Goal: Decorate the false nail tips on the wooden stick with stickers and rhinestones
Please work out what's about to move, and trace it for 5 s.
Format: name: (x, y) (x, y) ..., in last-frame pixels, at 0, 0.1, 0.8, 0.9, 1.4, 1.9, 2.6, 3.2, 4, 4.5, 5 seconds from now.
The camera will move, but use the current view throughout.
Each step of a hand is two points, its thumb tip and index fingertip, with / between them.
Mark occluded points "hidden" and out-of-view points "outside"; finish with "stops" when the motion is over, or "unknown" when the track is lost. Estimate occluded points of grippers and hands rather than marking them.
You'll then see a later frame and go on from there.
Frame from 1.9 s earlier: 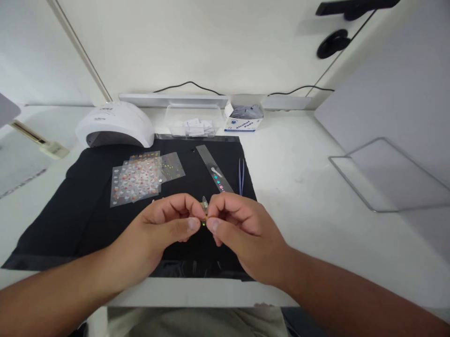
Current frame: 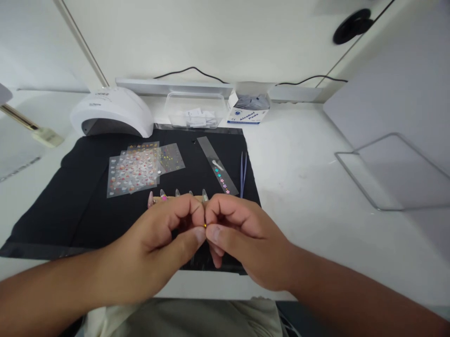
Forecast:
left hand: (208, 223)/(202, 243) (208, 224)/(205, 245) (200, 217)/(199, 241) (199, 215)/(200, 237) (207, 221)/(208, 232) (202, 219)/(206, 234) (200, 219)/(204, 233) (200, 222)/(197, 245) (200, 216)/(200, 238) (203, 219)/(200, 239) (202, 229)/(201, 245)
right hand: (202, 226)/(209, 232) (203, 223)/(208, 231) (199, 217)/(211, 234) (202, 216)/(213, 231) (209, 211)/(214, 226) (202, 224)/(210, 229) (199, 222)/(208, 229) (202, 221)/(214, 238) (215, 219)/(215, 232) (200, 225)/(214, 235) (205, 235)/(216, 248)

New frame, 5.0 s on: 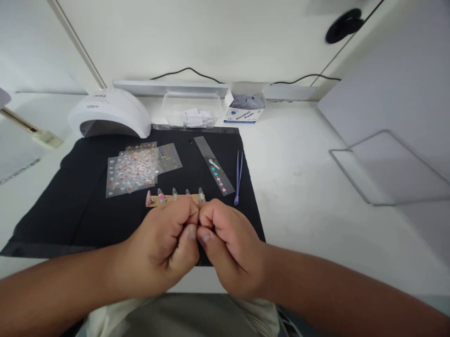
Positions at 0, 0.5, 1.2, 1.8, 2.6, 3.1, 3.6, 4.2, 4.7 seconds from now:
purple flower rhinestone sticker: hidden hidden (226, 190) (220, 183) (212, 193) (214, 185) (200, 193) (193, 205) (194, 202)
yellow flower rhinestone sticker: (199, 226) (199, 230) (200, 216) (202, 205) (206, 216) (207, 215) (211, 229) (198, 239) (198, 238)
left hand: (197, 224)/(195, 239) (193, 223)/(193, 247) (187, 200)/(196, 208) (199, 215)/(202, 216) (201, 217)/(201, 234) (199, 215)/(204, 220) (189, 205)/(198, 203) (188, 207)/(197, 204) (185, 204)/(193, 206)
right hand: (200, 230)/(209, 242) (199, 231)/(212, 239) (232, 207)/(224, 200) (208, 217)/(218, 191) (205, 219)/(211, 197) (206, 217)/(212, 193) (215, 223)/(201, 196) (201, 229)/(183, 206) (202, 224)/(180, 206)

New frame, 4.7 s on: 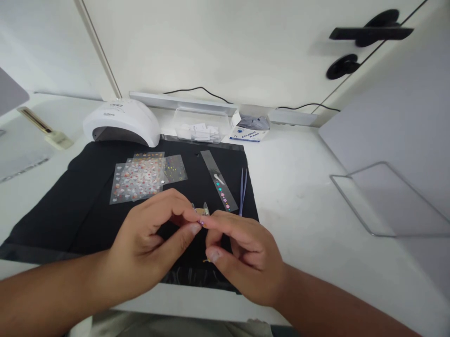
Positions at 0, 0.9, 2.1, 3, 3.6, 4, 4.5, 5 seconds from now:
purple flower rhinestone sticker: (202, 221) hidden (205, 233) hidden hidden hidden hidden hidden
yellow flower rhinestone sticker: (206, 260) hidden (217, 262) hidden hidden hidden hidden hidden
left hand: (192, 222)/(201, 225) (198, 229)/(196, 238) (196, 235)/(203, 239) (197, 243)/(202, 258) (198, 260)/(199, 272) (193, 248)/(197, 264) (193, 247)/(200, 259) (193, 253)/(196, 270)
right hand: (208, 244)/(191, 225) (211, 240)/(201, 209) (202, 239)/(202, 238) (210, 245)/(212, 257) (209, 259)/(216, 271) (209, 246)/(214, 262) (206, 244)/(202, 243) (212, 253)/(219, 267)

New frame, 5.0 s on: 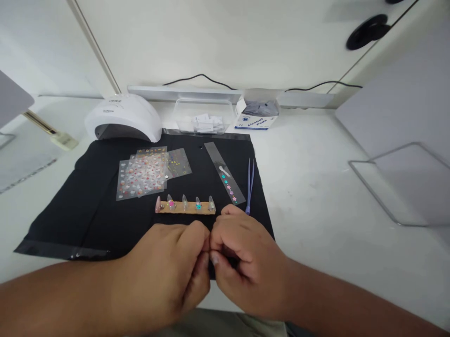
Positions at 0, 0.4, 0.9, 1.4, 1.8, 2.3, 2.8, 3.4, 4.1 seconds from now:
purple flower rhinestone sticker: hidden hidden hidden (261, 158) hidden (168, 179) (174, 209) (165, 206) (161, 197)
yellow flower rhinestone sticker: hidden hidden hidden (218, 151) (218, 148) (132, 164) (144, 176) (142, 175) (137, 177)
left hand: (199, 248)/(203, 265) (163, 200)/(174, 204) (154, 183)/(155, 184) (148, 184)/(150, 185) (138, 196)/(153, 192) (133, 200)/(136, 205) (148, 197)/(147, 206) (146, 193)/(149, 200) (150, 196)/(151, 200)
right hand: (220, 247)/(226, 263) (221, 223)/(213, 228) (227, 218)/(233, 173) (220, 208)/(259, 145) unknown

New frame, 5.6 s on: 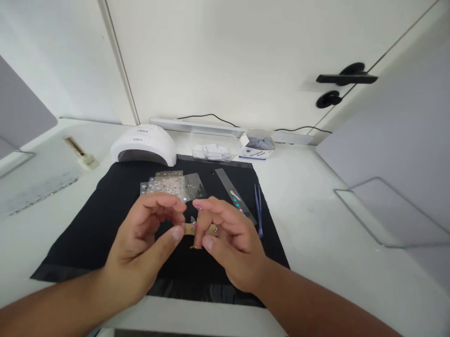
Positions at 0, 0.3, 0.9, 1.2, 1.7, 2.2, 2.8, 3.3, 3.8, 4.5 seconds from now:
yellow flower rhinestone sticker: (193, 247) (182, 253) hidden hidden hidden (328, 128) hidden hidden hidden (270, 188)
left hand: (179, 225)/(178, 205) (178, 217)/(164, 194) (177, 211)/(163, 192) (175, 213)/(162, 196) (174, 212)/(162, 194) (183, 197)/(173, 177) (239, 188)/(237, 181) (234, 184)/(231, 178) (234, 178)/(232, 171) (263, 255)/(275, 240)
right hand: (203, 236)/(192, 204) (196, 245)/(173, 208) (194, 241)/(172, 202) (193, 236)/(169, 202) (203, 222)/(187, 195) (278, 210)/(296, 169) (259, 204)/(248, 198) (253, 213)/(241, 206) (257, 209)/(248, 200) (272, 232)/(276, 236)

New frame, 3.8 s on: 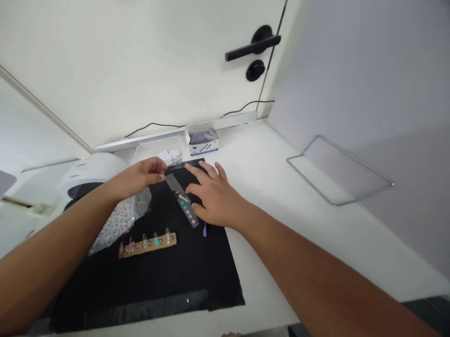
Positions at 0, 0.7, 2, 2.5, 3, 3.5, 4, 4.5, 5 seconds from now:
yellow flower rhinestone sticker: hidden (159, 189) (148, 187) (139, 194) (141, 194) (140, 192) (152, 182) (155, 184) (118, 186)
left hand: (167, 180)/(167, 174) (138, 259)/(154, 240) (139, 251)/(141, 236) (140, 245)/(138, 247) (136, 239)/(135, 248) (125, 234)/(124, 243) (105, 241)/(104, 249) (110, 239)/(112, 245) (89, 242)/(100, 238)
right hand: (194, 203)/(188, 197) (165, 231)/(160, 235) (161, 235)/(158, 239) (152, 253)/(140, 248) (156, 258)/(135, 243) (154, 252)/(138, 238) (164, 228)/(150, 216) (167, 223)/(152, 213) (122, 229)/(118, 229)

